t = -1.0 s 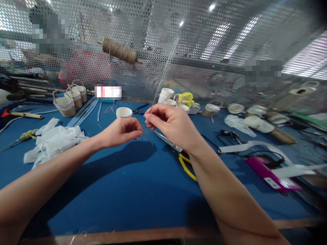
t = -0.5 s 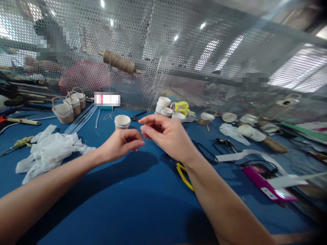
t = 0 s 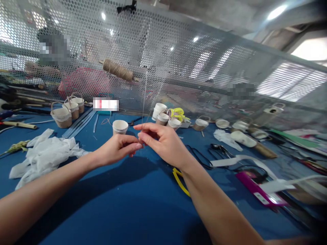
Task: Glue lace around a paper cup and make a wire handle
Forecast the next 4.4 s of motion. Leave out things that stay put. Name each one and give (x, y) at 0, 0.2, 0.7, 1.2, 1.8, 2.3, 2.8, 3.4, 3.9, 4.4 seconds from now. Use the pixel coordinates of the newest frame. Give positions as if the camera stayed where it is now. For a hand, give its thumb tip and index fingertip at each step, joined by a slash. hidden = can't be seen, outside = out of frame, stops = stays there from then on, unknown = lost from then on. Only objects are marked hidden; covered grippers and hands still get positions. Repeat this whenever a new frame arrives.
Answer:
pair of thin silver wires: (142, 127) (142, 127) (142, 130) (143, 133) (144, 136) (144, 136) (144, 135) (150, 136) (150, 130) (153, 139)
left hand: (141, 146)/(136, 155) (141, 145)/(135, 155) (141, 146)/(135, 156) (143, 149)/(137, 157) (143, 151)/(139, 156) (142, 149)/(139, 147) (140, 149)/(139, 147) (148, 155)/(145, 157) (146, 147)/(139, 143) (151, 155)/(148, 158)
right hand: (140, 134)/(133, 128) (140, 134)/(134, 133) (140, 132)/(140, 134) (140, 136)/(140, 137) (141, 139)/(141, 141) (142, 139)/(140, 142) (143, 138)/(142, 141) (147, 138)/(147, 139) (147, 130)/(148, 132) (150, 137)/(152, 137)

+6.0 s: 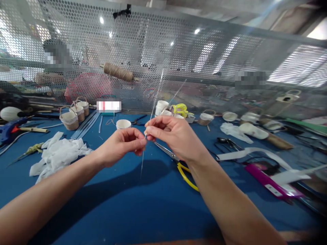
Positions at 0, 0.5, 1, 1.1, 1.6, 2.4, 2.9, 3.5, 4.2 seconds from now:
left hand: (149, 141)/(142, 144) (147, 143)/(140, 145) (146, 138)/(140, 142) (146, 139)/(140, 142) (147, 143)/(142, 146) (149, 144)/(143, 147) (146, 142)/(141, 145) (147, 140)/(140, 143) (139, 138)/(143, 139)
right hand: (145, 129)/(147, 129) (142, 135)/(144, 133) (146, 125)/(150, 127) (147, 124)/(152, 127) (152, 129)/(154, 126) (147, 124)/(149, 124) (147, 122)/(148, 127) (144, 125)/(145, 131) (149, 124)/(152, 125)

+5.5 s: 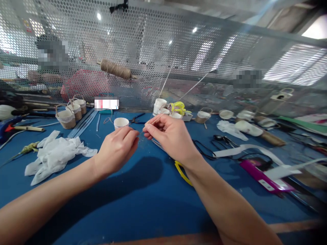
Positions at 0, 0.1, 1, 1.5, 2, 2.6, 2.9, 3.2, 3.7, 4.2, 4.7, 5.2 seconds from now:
pair of thin silver wires: (149, 125) (149, 125) (149, 124) (153, 124) (150, 125) (151, 124) (151, 123) (151, 126) (175, 125) (174, 129) (165, 126) (155, 120)
left hand: (136, 138)/(138, 138) (138, 139)/(140, 141) (137, 138)/(138, 138) (148, 144)/(141, 138) (137, 139)/(138, 140) (146, 144)/(139, 138) (136, 137)/(137, 137) (142, 145)/(140, 146) (112, 104)/(116, 95) (113, 105)/(114, 97) (132, 109)/(132, 106) (141, 133)/(139, 136)
right hand: (145, 125)/(147, 127) (146, 126)/(148, 128) (145, 124)/(147, 127) (149, 122)/(151, 125) (147, 124)/(149, 128) (148, 122)/(150, 125) (148, 123)/(149, 126) (148, 124)/(151, 127) (173, 123)/(173, 127) (171, 128)/(172, 133) (165, 124)/(167, 128) (153, 115)/(156, 120)

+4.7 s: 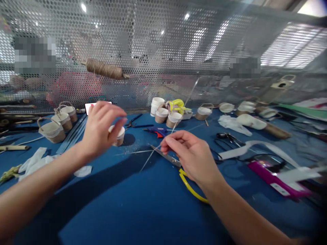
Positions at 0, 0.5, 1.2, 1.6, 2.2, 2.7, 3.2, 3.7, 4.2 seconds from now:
pair of thin silver wires: (165, 138) (152, 138) (156, 137) (156, 137) (161, 138) (158, 134) (157, 137) (154, 135) (152, 136)
left hand: (124, 121)/(124, 117) (137, 154)/(135, 156) (139, 159)/(136, 154) (139, 163)/(145, 160) (140, 149)/(134, 153) (140, 157)/(132, 156) (141, 168)/(139, 169) (138, 157)/(136, 155) (131, 153)/(132, 152)
right hand: (165, 136)/(167, 141) (149, 132)/(154, 138) (152, 134)/(155, 140) (152, 132)/(156, 137) (163, 133)/(166, 137) (157, 127)/(162, 133) (154, 134)/(158, 139) (149, 130)/(153, 136) (149, 131)/(154, 137)

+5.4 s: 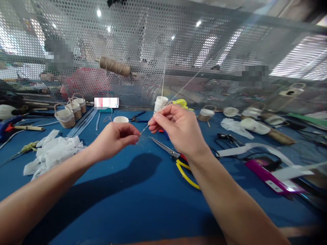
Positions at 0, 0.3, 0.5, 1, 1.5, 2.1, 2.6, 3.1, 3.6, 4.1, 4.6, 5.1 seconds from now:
pair of thin silver wires: (156, 118) (158, 116) (159, 116) (162, 115) (158, 117) (154, 132) (157, 134) (162, 126) (155, 134) (157, 132) (159, 132) (163, 126)
left hand: (139, 139)/(139, 140) (140, 139)/(139, 134) (137, 135)/(140, 138) (139, 139)/(147, 135) (140, 140)/(143, 140) (141, 145)/(141, 146) (142, 141)/(145, 142) (135, 144)/(140, 134) (143, 152)/(142, 153) (143, 144)/(144, 138) (147, 137)/(143, 144) (140, 144)/(144, 145)
right hand: (153, 113)/(157, 119) (155, 112)/(160, 117) (157, 111)/(162, 116) (159, 110)/(163, 115) (156, 113)/(160, 117) (146, 131)/(151, 134) (149, 132)/(154, 134) (154, 128)/(157, 130) (145, 138)/(148, 140) (150, 131)/(155, 133) (151, 131)/(154, 135) (155, 125)/(159, 130)

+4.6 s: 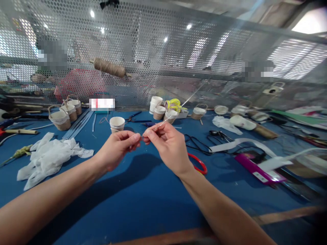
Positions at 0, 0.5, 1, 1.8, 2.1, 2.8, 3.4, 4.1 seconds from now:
left hand: (143, 136)/(139, 143) (136, 143)/(140, 144) (140, 137)/(138, 140) (137, 140)/(142, 135) (140, 146)/(145, 141) (134, 149)/(132, 155) (137, 142)/(140, 144) (142, 148)/(145, 147)
right hand: (147, 130)/(149, 133) (151, 124)/(154, 129) (147, 129)/(150, 133) (149, 127)/(153, 131) (147, 129)/(151, 132) (152, 124)/(156, 129) (146, 129)/(151, 133) (149, 127)/(154, 131)

